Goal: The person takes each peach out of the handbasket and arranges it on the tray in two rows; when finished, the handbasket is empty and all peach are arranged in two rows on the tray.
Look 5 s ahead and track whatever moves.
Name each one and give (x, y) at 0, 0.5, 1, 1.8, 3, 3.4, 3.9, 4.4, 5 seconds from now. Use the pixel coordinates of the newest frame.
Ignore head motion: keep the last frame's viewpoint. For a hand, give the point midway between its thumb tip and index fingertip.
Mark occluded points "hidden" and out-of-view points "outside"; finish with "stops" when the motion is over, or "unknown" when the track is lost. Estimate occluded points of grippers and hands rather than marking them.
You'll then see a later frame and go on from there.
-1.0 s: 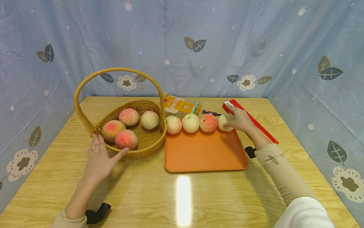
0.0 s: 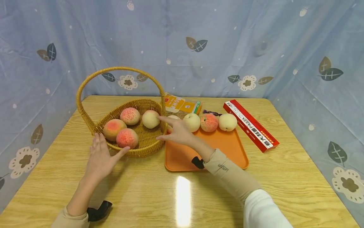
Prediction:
red-pink speckled peach: (127, 139) (127, 139) (125, 138) (128, 133) (164, 131) (174, 136) (176, 146) (176, 145) (173, 149)
right hand: (157, 128) (133, 136) (126, 137) (127, 132) (163, 131) (174, 136) (176, 146) (175, 142) (172, 137)

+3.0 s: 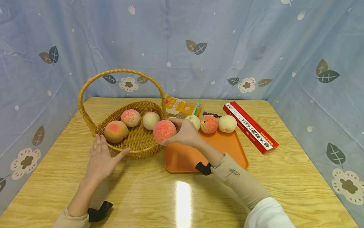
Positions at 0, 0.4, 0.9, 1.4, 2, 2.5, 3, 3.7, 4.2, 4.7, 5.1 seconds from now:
red-pink speckled peach: (164, 132) (174, 137) (176, 147) (176, 146) (173, 149) stops
cream peach with pink blush: (151, 120) (151, 120) (151, 120) (151, 120) (151, 120) (151, 120) (149, 122) (151, 125) (142, 120) (155, 119) (178, 124)
right hand: (164, 132) (174, 137) (176, 147) (175, 143) (172, 138) (147, 120) (144, 117) (146, 127) (140, 116) (157, 114) (180, 121)

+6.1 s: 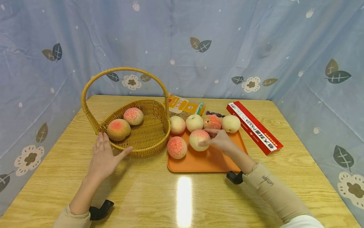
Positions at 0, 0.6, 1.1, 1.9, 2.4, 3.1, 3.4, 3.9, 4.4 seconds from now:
right hand: (203, 136) (200, 143) (200, 145) (199, 145) (195, 139) (147, 121) (134, 119) (120, 119) (116, 122)

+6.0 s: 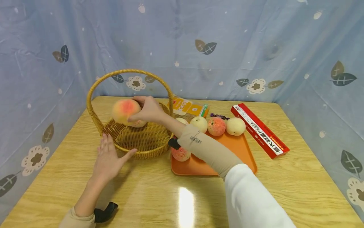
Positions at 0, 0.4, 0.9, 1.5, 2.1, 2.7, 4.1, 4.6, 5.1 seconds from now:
large yellow-orange peach: (127, 112) (148, 124) (185, 136) (215, 140) (231, 143) (226, 149) stops
right hand: (129, 110) (153, 121) (190, 134) (219, 138) (235, 141) (228, 148) (216, 124) (183, 117) (151, 111)

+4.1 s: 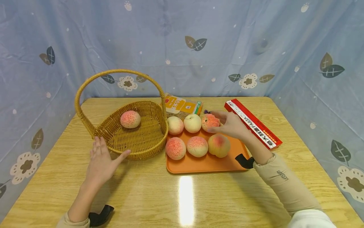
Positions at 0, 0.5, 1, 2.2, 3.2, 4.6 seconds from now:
right hand: (210, 121) (176, 115) (143, 111) (126, 112) (131, 119) (137, 116)

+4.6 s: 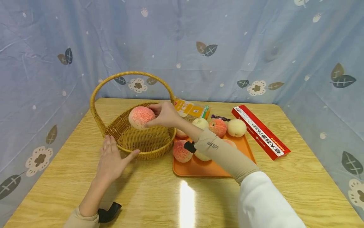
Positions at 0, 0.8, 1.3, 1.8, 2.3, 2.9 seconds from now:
light pink speckled peach: (142, 118) (186, 119) (211, 130) (235, 130) (249, 140) (249, 152)
right hand: (146, 116) (191, 117) (217, 128) (241, 129) (256, 138) (254, 151)

